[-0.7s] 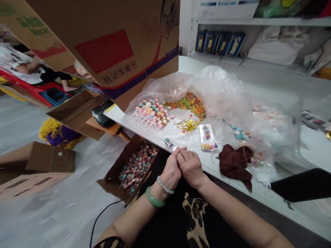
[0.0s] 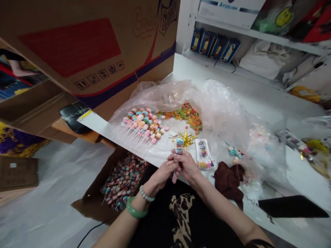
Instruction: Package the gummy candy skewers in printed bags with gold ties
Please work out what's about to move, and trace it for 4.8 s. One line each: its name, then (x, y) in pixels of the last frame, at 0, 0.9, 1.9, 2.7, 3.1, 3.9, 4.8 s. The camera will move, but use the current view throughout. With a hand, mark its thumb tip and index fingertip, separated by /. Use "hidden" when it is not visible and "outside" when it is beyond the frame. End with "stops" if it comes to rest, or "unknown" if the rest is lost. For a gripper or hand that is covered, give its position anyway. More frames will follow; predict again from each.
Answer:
blue candy skewer in printed bag: (179, 148) (160, 135) (181, 138) (177, 135) (173, 135) (180, 140) (197, 189)
gold twist tie: hidden (177, 135) (178, 146) (179, 146) (189, 143) (175, 148) (180, 177)
left hand: (179, 160)/(178, 169) (160, 144)/(160, 151) (179, 145)/(175, 153) (174, 143)/(172, 149) (172, 143)/(170, 149) (177, 148)/(174, 154) (184, 177)/(178, 180)
right hand: (174, 155)/(174, 152) (178, 132)/(179, 134) (180, 148)/(177, 150) (183, 149)/(181, 150) (192, 144)/(190, 145) (178, 151)/(179, 153) (185, 177)/(183, 180)

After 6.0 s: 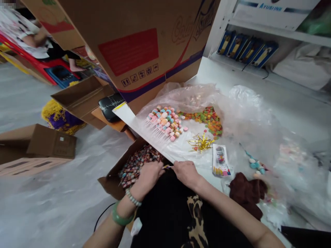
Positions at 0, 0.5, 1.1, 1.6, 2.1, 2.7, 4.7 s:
pink and white candy skewer: hidden (174, 135) (187, 137) (206, 159) (204, 155) (200, 156) (199, 162)
round pink candy piece: (185, 129) (185, 129) (185, 129) hidden hidden (192, 146) hidden
left hand: (161, 171)/(159, 171) (164, 151)/(165, 151) (183, 153)/(183, 159) (187, 131)/(188, 131) (196, 140)/(197, 143) (196, 146)/(193, 143) (199, 148)/(197, 151)
right hand: (175, 165)/(176, 167) (171, 147)/(168, 145) (184, 146)/(185, 151) (209, 167)/(208, 174) unknown

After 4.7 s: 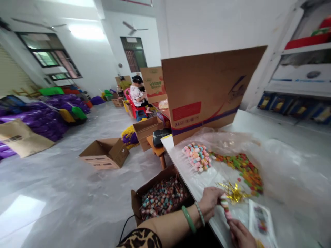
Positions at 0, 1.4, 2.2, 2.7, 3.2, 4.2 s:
pink and white candy skewer: (226, 207) outside outside hidden hidden (258, 194)
clear printed candy bag: hidden (260, 224) (260, 224) (260, 216) (258, 221) (232, 191)
round pink candy piece: hidden outside outside hidden hidden (258, 183)
left hand: (226, 188)/(223, 192) outside outside (271, 246)/(252, 231) (253, 224)/(249, 230) (240, 198)/(236, 198)

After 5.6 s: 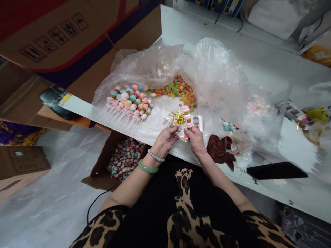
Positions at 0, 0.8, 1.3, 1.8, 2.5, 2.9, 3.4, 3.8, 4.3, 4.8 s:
pink and white candy skewer: (188, 121) (186, 113) (185, 117) (189, 114) (179, 127) (181, 126) (180, 126) (179, 127) stops
clear printed candy bag: (177, 130) (172, 124) (175, 126) (167, 119) (159, 117) (159, 117) (159, 117) (154, 117) (153, 117) (157, 119)
round pink candy piece: (186, 110) (184, 104) (183, 105) (185, 104) (171, 119) (173, 118) (172, 120) stops
left hand: (179, 127)/(179, 126) (177, 122)/(179, 124) (180, 127)/(178, 129) (163, 119)/(165, 121) (157, 118)/(159, 117) (155, 117)/(157, 117) (156, 115)/(159, 117) (158, 117)/(157, 118) (157, 116)/(156, 117) (161, 117)/(161, 122)
right hand: (185, 129)/(187, 133) (182, 124)/(183, 128) (180, 130)/(182, 131) (188, 128)/(189, 132) (191, 138)/(185, 138) (194, 138)/(189, 138) (192, 137)/(187, 137) (193, 138)/(188, 137) (190, 138)/(186, 138) (189, 139)/(186, 139)

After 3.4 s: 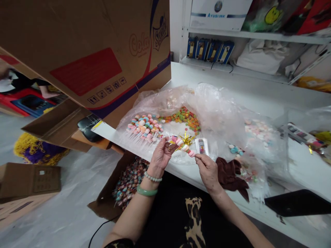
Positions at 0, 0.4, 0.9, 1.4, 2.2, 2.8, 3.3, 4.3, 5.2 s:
pink and white candy skewer: (186, 147) (185, 148) (183, 149) (185, 150) (182, 153) (180, 154) (179, 153) (178, 151) (178, 149)
left hand: (166, 137)/(168, 139) (167, 139)/(166, 140) (167, 138)/(165, 139) (170, 139)/(169, 143) (177, 145)/(177, 143) (176, 145)/(177, 150) (175, 145)/(176, 150) (167, 138)/(169, 140) (178, 144)/(179, 147)
right hand: (197, 158)/(192, 157) (198, 158)/(194, 157) (195, 159)/(192, 159) (195, 160)/(192, 160) (188, 162)/(188, 164) (188, 162)/(184, 163) (184, 165)/(185, 164) (186, 160)/(185, 161) (185, 158)/(185, 160)

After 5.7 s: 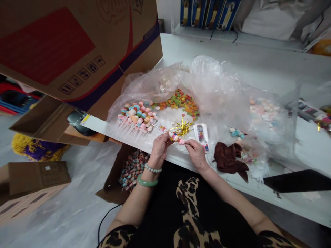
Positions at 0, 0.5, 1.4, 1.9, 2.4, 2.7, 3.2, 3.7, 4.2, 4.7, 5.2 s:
left hand: (169, 131)/(169, 137) (165, 130)/(166, 137) (169, 135)/(170, 132) (176, 137)/(175, 134) (165, 128)/(168, 128) (162, 128)/(163, 130) (166, 127)/(167, 129) (169, 129)/(170, 132) (172, 131)/(172, 132) (175, 140)/(173, 138) (178, 144)/(177, 148)
right hand: (186, 144)/(183, 147) (188, 144)/(181, 144) (180, 151)/(181, 151) (180, 149)/(182, 148) (181, 147)/(180, 149) (181, 146)/(178, 148) (179, 151)/(181, 152) (179, 145)/(179, 149) (176, 146)/(178, 146) (179, 146)/(182, 147) (180, 145)/(182, 146)

